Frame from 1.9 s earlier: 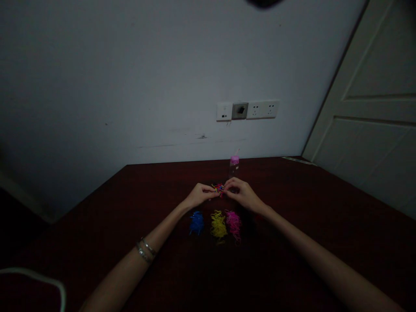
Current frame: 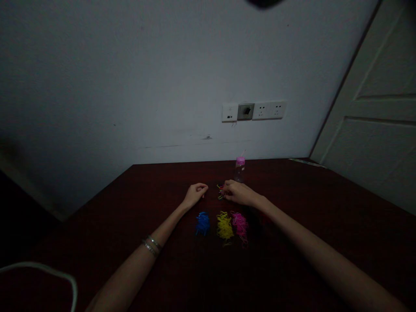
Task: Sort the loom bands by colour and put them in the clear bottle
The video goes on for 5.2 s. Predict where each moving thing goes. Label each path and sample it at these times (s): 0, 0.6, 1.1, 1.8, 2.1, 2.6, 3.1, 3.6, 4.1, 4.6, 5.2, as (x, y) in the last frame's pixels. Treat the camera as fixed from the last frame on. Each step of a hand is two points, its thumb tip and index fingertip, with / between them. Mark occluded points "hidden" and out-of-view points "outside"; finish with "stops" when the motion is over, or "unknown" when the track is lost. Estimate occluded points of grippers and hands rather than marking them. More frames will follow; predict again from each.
yellow loom band: hidden (220, 196) (220, 196) (223, 214) hidden hidden hidden hidden hidden hidden hidden
blue loom band: hidden hidden hidden hidden hidden (222, 200) (220, 199) (211, 201) (202, 213) hidden hidden
left hand: (208, 187)/(208, 188) (208, 188)/(208, 189) (208, 188)/(208, 189) (209, 191)/(209, 192) (210, 193)/(210, 194) (222, 201)/(218, 200) (218, 198)/(218, 199) (209, 201)/(211, 202) (202, 214)/(204, 212) (199, 192)/(200, 191) (202, 186)/(202, 187)
right hand: (226, 196)/(223, 197) (225, 196)/(224, 198) (223, 196)/(223, 197) (229, 213)/(226, 217) (243, 199)/(239, 201) (259, 200)/(256, 200) (263, 196)/(259, 196) (264, 195)/(261, 195) (264, 196)/(260, 196) (248, 197)/(246, 196) (236, 196)/(235, 196)

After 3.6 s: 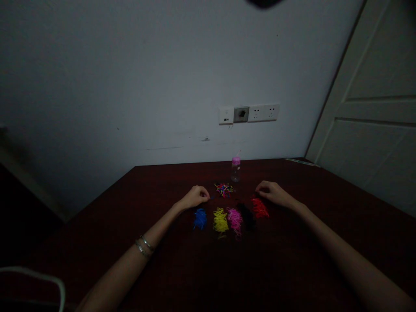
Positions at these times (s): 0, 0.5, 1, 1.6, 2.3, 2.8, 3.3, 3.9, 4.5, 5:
blue loom band: (209, 199) (201, 209) hidden hidden hidden hidden hidden hidden hidden hidden
red loom band: hidden hidden hidden (231, 193) (231, 189) (244, 187) (261, 200) hidden hidden hidden
left hand: (207, 199)/(209, 200) (200, 210)/(202, 209) (198, 190)/(199, 190) (201, 185)/(201, 186) (201, 186)/(202, 187) (201, 186)/(202, 188) (201, 187)/(202, 188) (213, 190)/(214, 190) (217, 189)/(218, 190) (212, 185)/(214, 185)
right hand: (260, 193)/(257, 193) (259, 194)/(256, 194) (244, 195)/(242, 194) (233, 195)/(232, 194) (233, 189)/(233, 190) (245, 187)/(245, 188) (264, 201)/(263, 201) (265, 196)/(264, 197) stops

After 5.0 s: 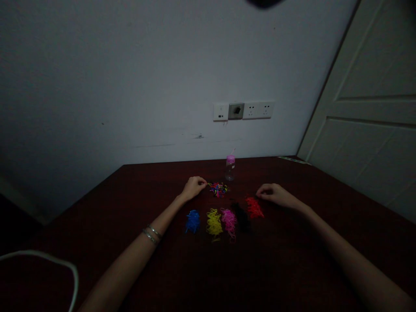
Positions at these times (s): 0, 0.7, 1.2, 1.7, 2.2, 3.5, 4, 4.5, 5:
yellow loom band: (209, 184) (212, 209) hidden hidden hidden hidden hidden hidden hidden
yellow loom band: hidden hidden (227, 189) (227, 189) (227, 188) (230, 186) (219, 212) hidden hidden
left hand: (206, 184)/(207, 184) (211, 210)/(211, 210) (192, 191)/(193, 191) (193, 193)/(194, 194) (193, 193)/(194, 194) (193, 193)/(194, 194) (193, 194)/(194, 195) (193, 194)/(195, 195) (200, 190)/(200, 192)
right hand: (259, 196)/(257, 197) (258, 197)/(257, 198) (240, 190)/(238, 190) (230, 187)/(229, 189) (230, 188)/(229, 189) (233, 186)/(233, 186) (221, 211)/(221, 214) (231, 202)/(231, 203) (255, 192)/(253, 193)

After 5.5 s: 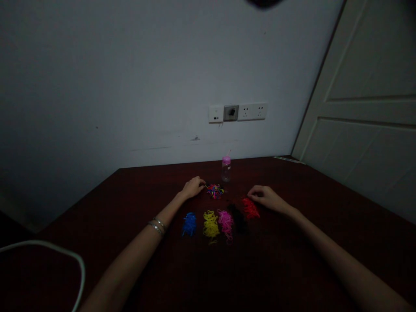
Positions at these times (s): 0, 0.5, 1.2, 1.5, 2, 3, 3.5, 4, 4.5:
yellow loom band: (207, 185) (205, 186) (207, 209) (207, 213) hidden hidden hidden hidden hidden
yellow loom band: hidden hidden hidden hidden hidden (224, 185) (215, 211) hidden hidden
left hand: (204, 187)/(205, 185) (202, 186)/(203, 187) (203, 209)/(205, 210) (206, 215)/(207, 214) (194, 190)/(193, 192) (194, 194)/(193, 196) (194, 194)/(193, 196) (193, 193)/(192, 195) (200, 190)/(199, 190)
right hand: (250, 196)/(249, 198) (250, 197)/(249, 198) (250, 198)/(249, 199) (249, 198)/(247, 199) (233, 192)/(231, 190) (228, 187)/(227, 188) (217, 211)/(216, 212) (220, 210)/(219, 211) (244, 192)/(243, 193)

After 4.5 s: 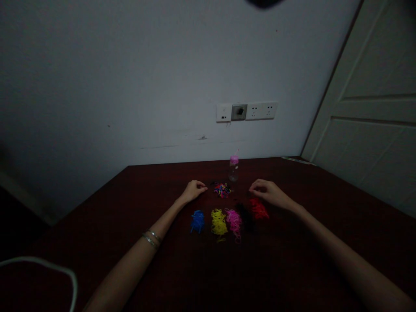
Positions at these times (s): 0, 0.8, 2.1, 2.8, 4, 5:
black loom band: (213, 183) (211, 182) (236, 200) hidden hidden hidden
left hand: (207, 189)/(206, 188) (209, 183)/(209, 184) (235, 199)/(234, 201) (207, 184)/(209, 186) (217, 197)/(217, 196) (209, 186)/(211, 187)
right hand: (252, 191)/(251, 193) (251, 195)/(249, 196) (241, 201)/(239, 202) (240, 199)/(239, 200) (247, 196)/(242, 198) (246, 197)/(242, 199)

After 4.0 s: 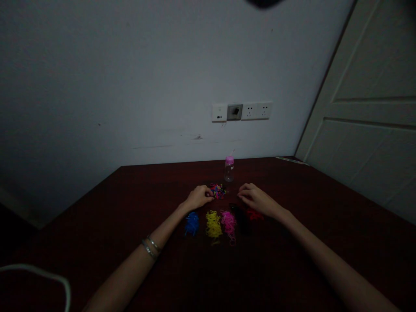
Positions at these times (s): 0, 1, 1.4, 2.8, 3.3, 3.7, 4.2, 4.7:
black loom band: hidden hidden (212, 189) (219, 194) (234, 204) hidden hidden hidden
left hand: (212, 198)/(212, 197) (204, 187)/(206, 188) (212, 189)/(212, 190) (217, 195)/(219, 197) (229, 202)/(233, 204) (224, 194)/(226, 196) (199, 180)/(200, 184) (199, 182)/(201, 185)
right hand: (242, 197)/(237, 199) (241, 198)/(237, 199) (222, 196)/(218, 187) (231, 177)/(228, 177) (233, 177)/(230, 177) (232, 179)/(228, 178) (224, 199)/(222, 198) (221, 199)/(220, 200)

